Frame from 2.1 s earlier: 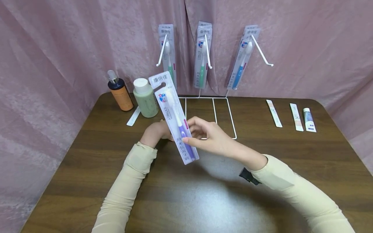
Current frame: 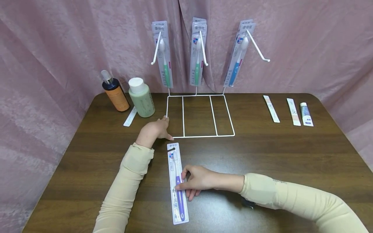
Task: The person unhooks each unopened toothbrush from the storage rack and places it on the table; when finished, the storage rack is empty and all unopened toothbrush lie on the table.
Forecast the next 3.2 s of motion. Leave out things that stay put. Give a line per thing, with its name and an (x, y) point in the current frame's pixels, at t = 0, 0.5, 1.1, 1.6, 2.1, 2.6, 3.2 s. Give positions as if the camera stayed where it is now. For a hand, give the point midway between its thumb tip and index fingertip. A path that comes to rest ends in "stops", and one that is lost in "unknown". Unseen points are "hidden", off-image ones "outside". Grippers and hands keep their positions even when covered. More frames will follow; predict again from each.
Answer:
right hand: (178, 184) (186, 155) (189, 102) (177, 89) (165, 75) (162, 73) (171, 79)

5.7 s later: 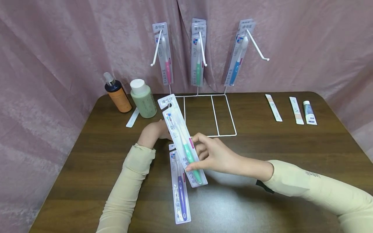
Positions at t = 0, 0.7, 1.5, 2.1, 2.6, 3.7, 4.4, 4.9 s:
packaged green toothbrush: (183, 140) (208, 174) (199, 182) (190, 184) stops
right hand: (187, 159) (209, 178) (202, 184) (193, 186) (195, 183) (186, 110) (171, 75) (165, 70)

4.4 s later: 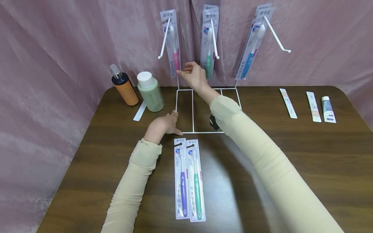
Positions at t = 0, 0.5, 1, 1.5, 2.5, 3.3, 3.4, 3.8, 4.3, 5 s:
packaged pink toothbrush: (173, 45) (172, 44) (174, 44) (177, 49) (178, 66) (182, 89) (181, 92) (180, 93) (182, 94) (213, 138)
right hand: (179, 68) (173, 62) (175, 61) (181, 73) (187, 88) (196, 112) (195, 115) (194, 119) (197, 122) (219, 158)

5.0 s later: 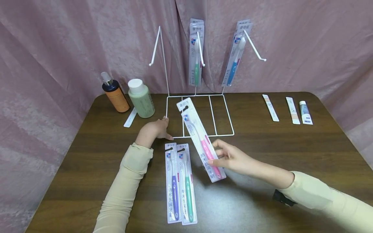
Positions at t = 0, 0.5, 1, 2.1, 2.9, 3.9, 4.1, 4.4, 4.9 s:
packaged pink toothbrush: (202, 140) (229, 169) (218, 177) (201, 182) stops
right hand: (207, 158) (229, 182) (219, 190) (207, 198) (210, 136) (201, 85) (198, 79) (193, 73) (198, 77)

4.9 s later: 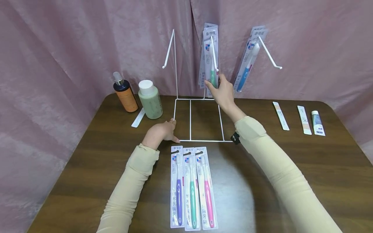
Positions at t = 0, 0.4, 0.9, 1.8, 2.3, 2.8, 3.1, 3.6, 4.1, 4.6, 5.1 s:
packaged green toothbrush: (212, 62) (214, 68) (219, 76) (222, 97) (220, 109) (212, 141) (218, 162) (228, 182) (224, 184) (222, 190) (219, 190)
right hand: (208, 81) (213, 87) (223, 92) (226, 116) (224, 131) (214, 160) (217, 175) (224, 189) (221, 193) (220, 199) (221, 196)

